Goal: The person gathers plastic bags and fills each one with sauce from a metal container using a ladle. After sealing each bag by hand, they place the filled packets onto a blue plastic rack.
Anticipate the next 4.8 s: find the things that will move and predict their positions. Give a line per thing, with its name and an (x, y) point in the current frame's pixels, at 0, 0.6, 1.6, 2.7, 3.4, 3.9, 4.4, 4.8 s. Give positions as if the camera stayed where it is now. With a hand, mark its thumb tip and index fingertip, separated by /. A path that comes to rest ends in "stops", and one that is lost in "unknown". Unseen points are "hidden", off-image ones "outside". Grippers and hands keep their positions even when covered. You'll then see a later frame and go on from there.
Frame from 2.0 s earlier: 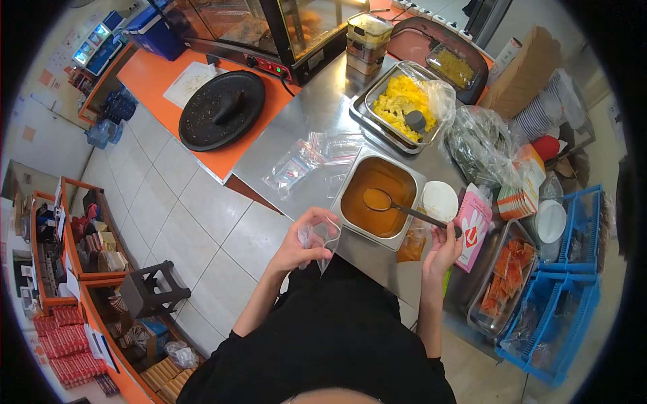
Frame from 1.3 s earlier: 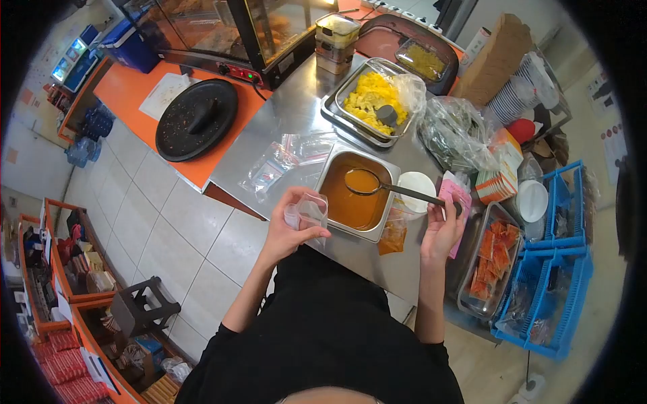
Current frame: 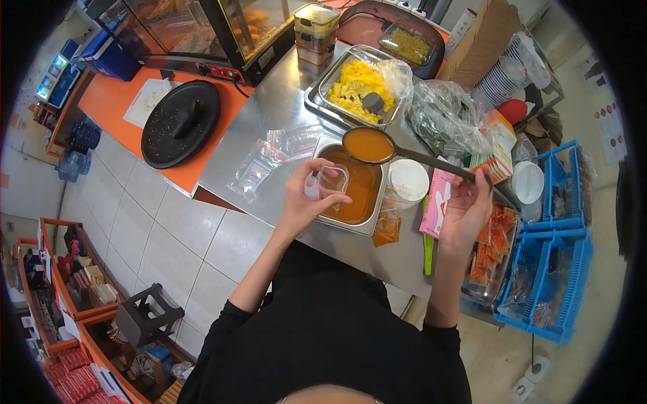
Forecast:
black ladle: (406, 154) (410, 165) (376, 210) (357, 173) stops
bunch of empty zip bags: (311, 188) (309, 185) (304, 184) (263, 220) (299, 238) (314, 255) (313, 259) (312, 224)
small clear zip bag: (333, 182) (332, 184) (324, 183) (309, 216) (341, 245) (431, 245) (394, 220) (398, 225)
left hand: (345, 192)/(331, 163) (347, 190)/(329, 162) (337, 187)/(319, 154) (297, 203)/(305, 190) (331, 231)/(330, 225) (339, 241)/(339, 236) (324, 241)/(326, 236) (333, 221)/(330, 209)
right hand: (482, 173)/(484, 163) (506, 185)/(514, 173) (427, 270)/(450, 274) (342, 203)/(346, 200) (345, 228)/(348, 221) (441, 242)/(438, 236) (392, 208)/(397, 200) (341, 222)/(340, 216)

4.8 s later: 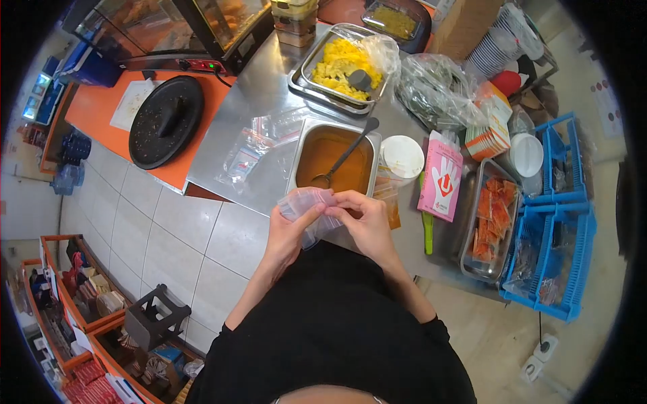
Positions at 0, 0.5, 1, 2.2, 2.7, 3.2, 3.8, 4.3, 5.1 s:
black ladle: (346, 154) (346, 154) (346, 154) (346, 154) (346, 154) (346, 154) (341, 184) (353, 187) (384, 158)
bunch of empty zip bags: (301, 210) (252, 213) (277, 223) (286, 199) (264, 173) (290, 234) (294, 257) (270, 235) (273, 202)
small clear zip bag: (318, 210) (311, 190) (313, 170) (306, 167) (325, 178) (308, 242) (310, 258) (285, 236) (292, 198)
left hand: (323, 205)/(319, 192) (289, 199)/(277, 191) (300, 207)/(301, 201) (302, 175)/(299, 187) (295, 160)/(301, 164) (312, 257)/(318, 232) (305, 282)/(329, 243) (294, 257)/(294, 208) (312, 214)/(291, 170)
right hand: (331, 205)/(330, 199) (331, 196)/(337, 173) (314, 207)/(316, 194) (330, 187)/(324, 171) (350, 198)/(350, 190) (348, 195)/(347, 185) (354, 189)/(361, 186) (397, 179)/(399, 177) (438, 161)/(442, 153)

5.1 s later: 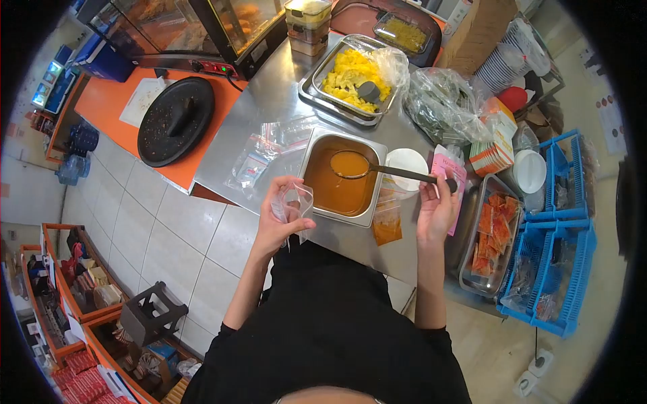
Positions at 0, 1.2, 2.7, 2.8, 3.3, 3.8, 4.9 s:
black ladle: (389, 171) (392, 159) (408, 151) (410, 155) (386, 202) (393, 168) (358, 165)
bunch of empty zip bags: (279, 208) (281, 190) (304, 169) (304, 168) (303, 169) (279, 186) (285, 213)
small clear zip bag: (298, 205) (301, 187) (326, 165) (326, 165) (325, 167) (304, 181) (351, 205)
left hand: (316, 222)/(298, 178) (324, 204)/(300, 158) (346, 177)/(325, 139) (345, 177)/(325, 139) (345, 178)/(326, 140) (321, 190)/(302, 159) (321, 192)/(321, 189)
right hand: (441, 176)/(446, 168) (447, 168)/(453, 158) (502, 173)/(519, 160) (501, 180)/(521, 168) (426, 271)/(460, 282) (438, 184)/(444, 179) (362, 203)/(365, 191)

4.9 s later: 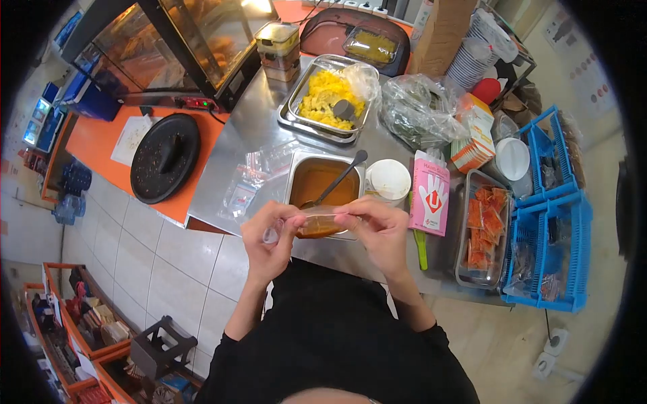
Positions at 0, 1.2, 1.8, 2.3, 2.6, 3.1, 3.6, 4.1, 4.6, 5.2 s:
bunch of empty zip bags: (270, 235) (286, 233) (315, 235) (307, 280) (299, 248) (273, 247) (274, 245) (289, 238) (265, 238) (286, 270)
small clear zip bag: (319, 221) (331, 230) (356, 228) (374, 224) (362, 236) stops
small clear zip bag: hidden hidden hidden hidden (318, 252) (313, 197) (315, 234) (306, 212) (306, 219) (308, 276)
left hand: (300, 213)/(300, 210) (321, 228)/(320, 221) (340, 236)/(338, 230) (315, 274)/(324, 263) (320, 238)/(313, 236) (302, 232)/(296, 224) (292, 230)/(290, 225) (298, 223)/(295, 230) (268, 205)/(291, 209) (308, 287)/(319, 262)
right hand: (338, 218)/(340, 207) (346, 227)/(349, 220) (373, 234)/(375, 226) (382, 217)/(388, 211) (324, 248)/(325, 233) (321, 228)/(324, 214) (308, 235)/(302, 223) (317, 211)/(317, 201) (332, 227)/(330, 216) (354, 168)/(361, 158)

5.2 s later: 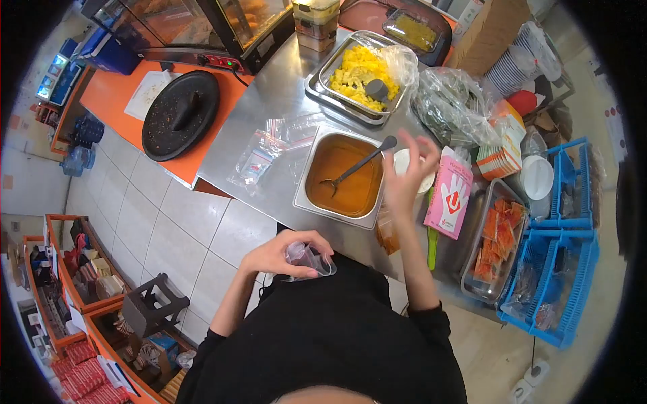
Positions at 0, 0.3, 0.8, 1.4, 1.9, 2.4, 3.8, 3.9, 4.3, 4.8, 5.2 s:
black ladle: (357, 167) (357, 180) (359, 200) (369, 193) (396, 164) (396, 163) (413, 166) (417, 173) (387, 219) (398, 176) (349, 172)
bunch of empty zip bags: (295, 254) (305, 267) (291, 257) (284, 251) (265, 207) (275, 198) (303, 178) (303, 177) (302, 176) (278, 195) (260, 218)
small clear zip bag: (317, 263) (323, 269) (308, 261) (301, 253) (286, 205) (302, 194) (325, 176) (325, 175) (326, 176) (300, 184) (276, 229)
left hand: (316, 275)/(332, 249) (311, 290)/(339, 261) (296, 282)/(328, 245) (296, 276)/(312, 230) (295, 225)/(290, 172) (315, 211)/(299, 163) (344, 181)/(321, 145) (342, 179)/(320, 145) (343, 178)/(324, 151) (315, 188)/(298, 159) (248, 221)/(289, 182)
right hand: (384, 154)/(394, 145) (376, 173)/(380, 166) (397, 197)/(397, 193) (416, 195)/(418, 190) (461, 170)/(462, 160) (461, 173)/(463, 165) (525, 196)/(534, 183) (524, 206)/(535, 195) (453, 294)/(481, 299) (453, 199)/(454, 194) (371, 189)/(402, 159)

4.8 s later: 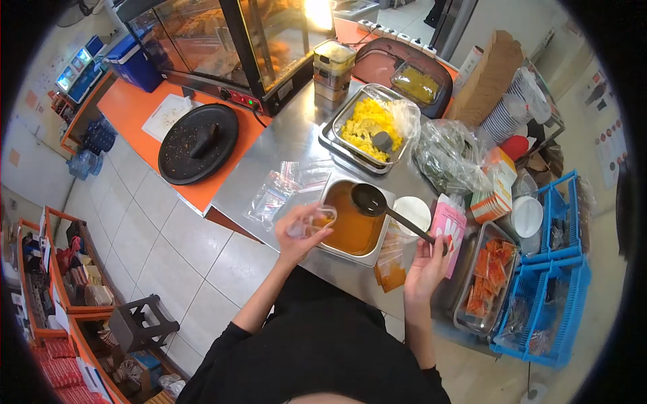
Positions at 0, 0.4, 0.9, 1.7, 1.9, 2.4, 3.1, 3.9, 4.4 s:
black ladle: (399, 218) (362, 212) stops
bunch of empty zip bags: (296, 229) (284, 245) (305, 252) (329, 266) (344, 264) (316, 282) (282, 254) (313, 256) (315, 258)
small clear zip bag: (320, 220) (308, 251) (353, 248) (365, 267) (384, 269) (392, 265) (395, 272) stops
small clear zip bag: hidden hidden hidden hidden hidden hidden (339, 233) (326, 233) (337, 222)
left hand: (328, 226)/(316, 199) (276, 246)/(311, 217) (335, 241)/(341, 231) (353, 264)/(353, 261) (367, 267)/(366, 269) (327, 274)/(331, 262) (320, 246)/(297, 240) (330, 249)/(328, 251) (328, 240)/(321, 246)
right hand: (445, 238)/(446, 234) (378, 228)/(404, 204) (371, 252)/(375, 244) (378, 262)/(379, 253) (403, 275)/(403, 267) (388, 262)/(394, 248) (349, 247)/(355, 232) (335, 251)/(334, 240) (348, 233)/(352, 223)

